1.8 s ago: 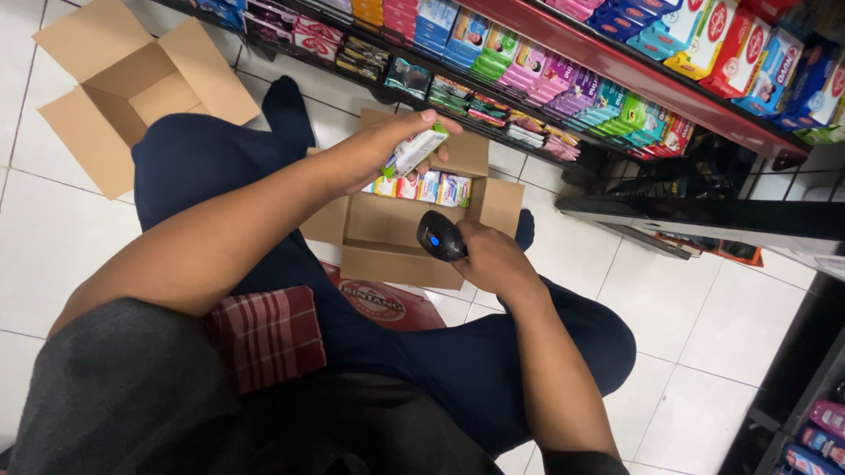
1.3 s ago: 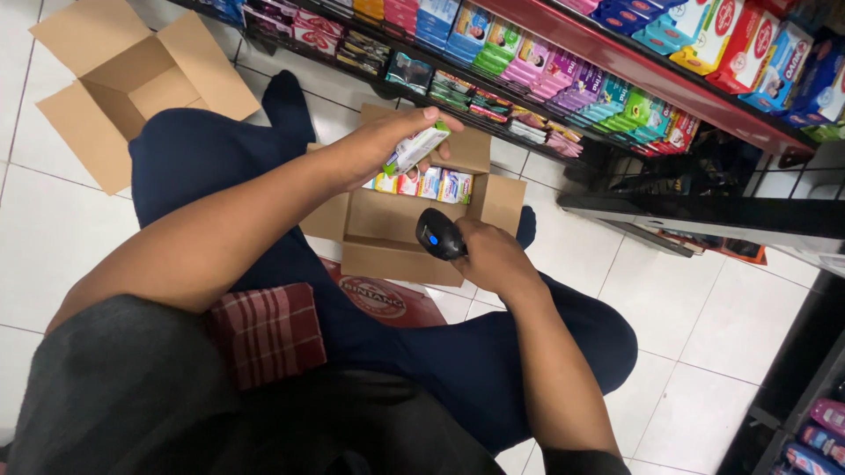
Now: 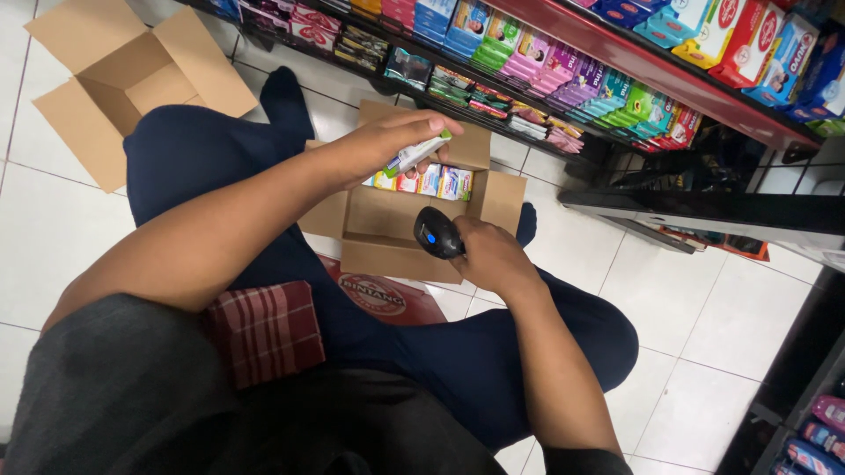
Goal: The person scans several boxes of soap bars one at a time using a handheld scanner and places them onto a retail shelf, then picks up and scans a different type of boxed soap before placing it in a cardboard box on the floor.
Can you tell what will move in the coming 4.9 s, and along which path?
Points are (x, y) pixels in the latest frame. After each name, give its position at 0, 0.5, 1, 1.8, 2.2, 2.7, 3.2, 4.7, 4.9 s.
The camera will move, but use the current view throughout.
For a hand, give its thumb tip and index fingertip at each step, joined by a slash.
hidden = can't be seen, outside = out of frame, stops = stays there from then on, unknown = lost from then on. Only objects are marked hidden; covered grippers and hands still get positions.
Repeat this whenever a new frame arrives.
black handheld barcode scanner: (438, 234) (436, 233) (434, 236) (446, 211) (455, 211) (454, 215) (457, 211) (514, 209) (504, 215)
green and white soap box: (419, 152) (418, 156) (418, 154) (409, 129) (409, 127) (408, 133) (404, 130) (556, 148) (676, 146)
left hand: (440, 123)/(462, 133) (441, 127)/(460, 139) (441, 129)/(458, 141) (404, 76)/(447, 115) (409, 79)/(445, 103) (406, 77)/(434, 117) (415, 100)/(422, 102) (542, 186)/(567, 117) (656, 190)/(696, 100)
right hand: (455, 259)/(458, 238) (453, 258)/(456, 237) (451, 257)/(455, 239) (454, 239)/(462, 215) (454, 231)/(466, 205) (457, 236)/(466, 205) (458, 233)/(470, 204) (509, 234)/(524, 210) (504, 244)/(517, 217)

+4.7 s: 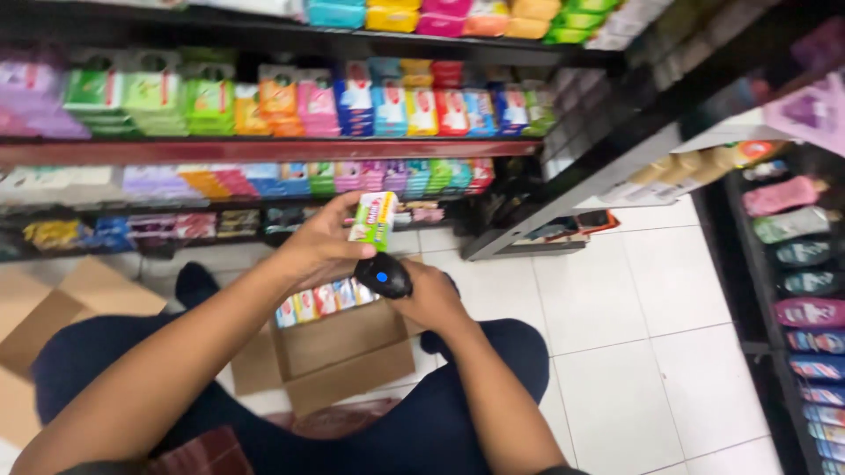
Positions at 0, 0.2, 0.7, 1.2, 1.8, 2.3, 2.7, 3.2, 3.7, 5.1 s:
black handheld barcode scanner: (384, 276) (377, 284) hidden hidden hidden (378, 328) (365, 333) (359, 340) (349, 336) (350, 332)
green and white soap box: (374, 220) (451, 182) (529, 105) (535, 108) (532, 108) (527, 104) hidden hidden hidden hidden
left hand: (373, 250)/(376, 197) (456, 216)/(446, 150) (539, 118)/(522, 79) (541, 131)/(536, 76) (537, 132)/(528, 93) (441, 251)/(447, 242) (316, 315)/(318, 311) (344, 310)/(348, 298) (361, 294)/(365, 283) (386, 320)/(383, 301)
right hand: (389, 296)/(393, 273) (388, 306)/(389, 281) (373, 312)/(375, 294) (360, 313)/(360, 284) (356, 310)/(357, 284) (393, 344)/(390, 329) (382, 342)/(376, 329) (372, 352)/(367, 335) (365, 341)/(366, 327) (367, 337)/(367, 322)

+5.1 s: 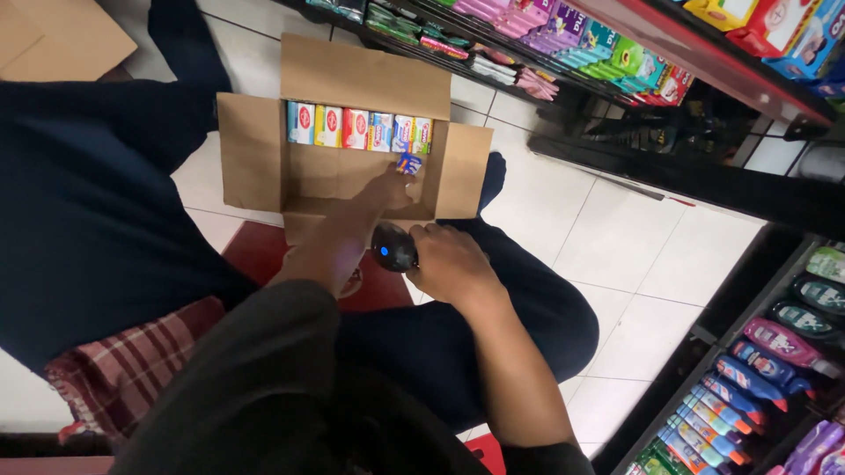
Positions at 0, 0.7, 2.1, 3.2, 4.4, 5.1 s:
black handheld barcode scanner: (393, 248) (394, 247) (375, 241) (434, 245) (460, 214) (456, 217)
blue Nuvo soap box with yellow stripe: (408, 165) (418, 167) (413, 176) (414, 112) stops
left hand: (410, 203)/(414, 178) (430, 195)/(426, 179) (427, 197)/(424, 193) (389, 125)/(395, 108) (396, 132)/(395, 91) (399, 124)/(397, 85)
right hand: (414, 266)/(419, 244) (412, 270)/(420, 245) (404, 267)/(397, 231) (455, 268)/(446, 237) (464, 236)/(472, 201) (462, 239)/(470, 206)

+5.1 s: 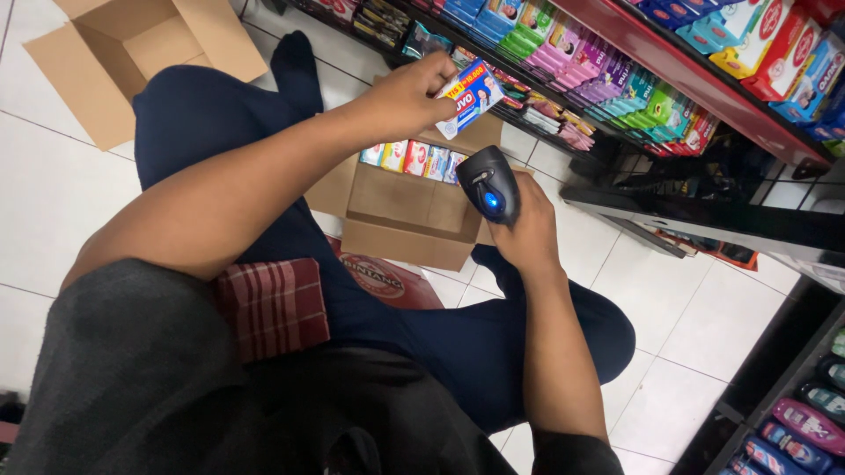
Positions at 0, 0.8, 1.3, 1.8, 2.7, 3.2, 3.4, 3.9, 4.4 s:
black handheld barcode scanner: (488, 186) (474, 192) (474, 192) (476, 192) (466, 189) stops
blue Nuvo soap box with yellow stripe: (467, 99) (445, 99) (447, 99) (449, 102) (443, 109) (457, 85) (457, 84) (454, 84) (460, 88)
left hand: (452, 110)/(453, 84) (471, 53)/(477, 85) (469, 53)/(475, 90) (474, 60)/(479, 96) (479, 89)/(464, 108) (481, 106)/(476, 72) (483, 99)/(480, 73) (481, 102)/(472, 79) (483, 113)/(478, 80)
right hand: (491, 207)/(500, 177) (484, 216)/(492, 182) (485, 219)/(490, 182) (486, 218)/(490, 183) (477, 219)/(484, 185) stops

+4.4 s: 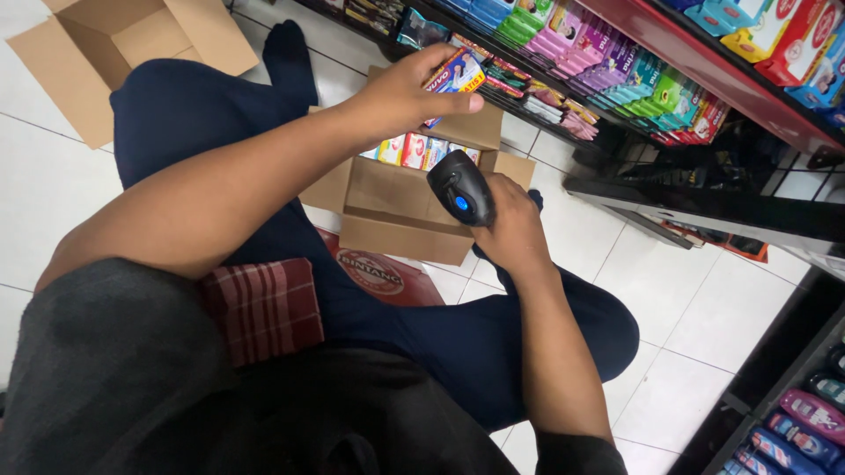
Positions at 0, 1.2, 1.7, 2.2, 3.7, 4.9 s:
blue Nuvo soap box with yellow stripe: (454, 80) (463, 100) (462, 114) (460, 111) (453, 31) (558, 114)
left hand: (478, 106)/(473, 72) (484, 128)/(479, 92) (482, 148)/(472, 106) (479, 145)/(468, 101) (449, 42)/(442, 8) (554, 158)/(572, 84)

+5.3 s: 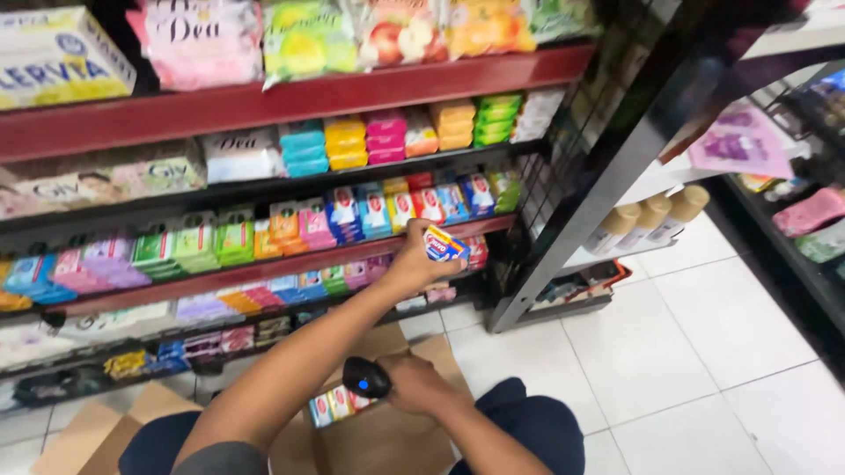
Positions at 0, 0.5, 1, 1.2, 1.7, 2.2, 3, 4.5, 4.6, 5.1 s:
blue Nuvo soap box with yellow stripe: (445, 245) (487, 192) (478, 201) (485, 199) (481, 197) (486, 201) (481, 201) (474, 197) stops
blue and white Lifebuoy soap box: (478, 190) (478, 190) (478, 190) (478, 190) hidden hidden hidden (457, 208) (448, 208) (372, 211)
left hand: (460, 264)/(431, 228) (494, 211)/(485, 179) (483, 225)/(473, 182) (492, 218)/(483, 175) (486, 216)/(474, 171) (489, 228)/(478, 177) (476, 229)/(469, 187) (449, 232)/(461, 184) (442, 232)/(449, 188) (381, 245)/(377, 188)
right hand: (389, 389)/(380, 373) (386, 393)/(383, 373) (383, 395)/(378, 377) (378, 400)/(366, 371) (382, 392)/(368, 363) (376, 395)/(365, 367) (381, 391)/(370, 373) (382, 390)/(363, 364) (381, 394)/(365, 371) (385, 396)/(378, 378)

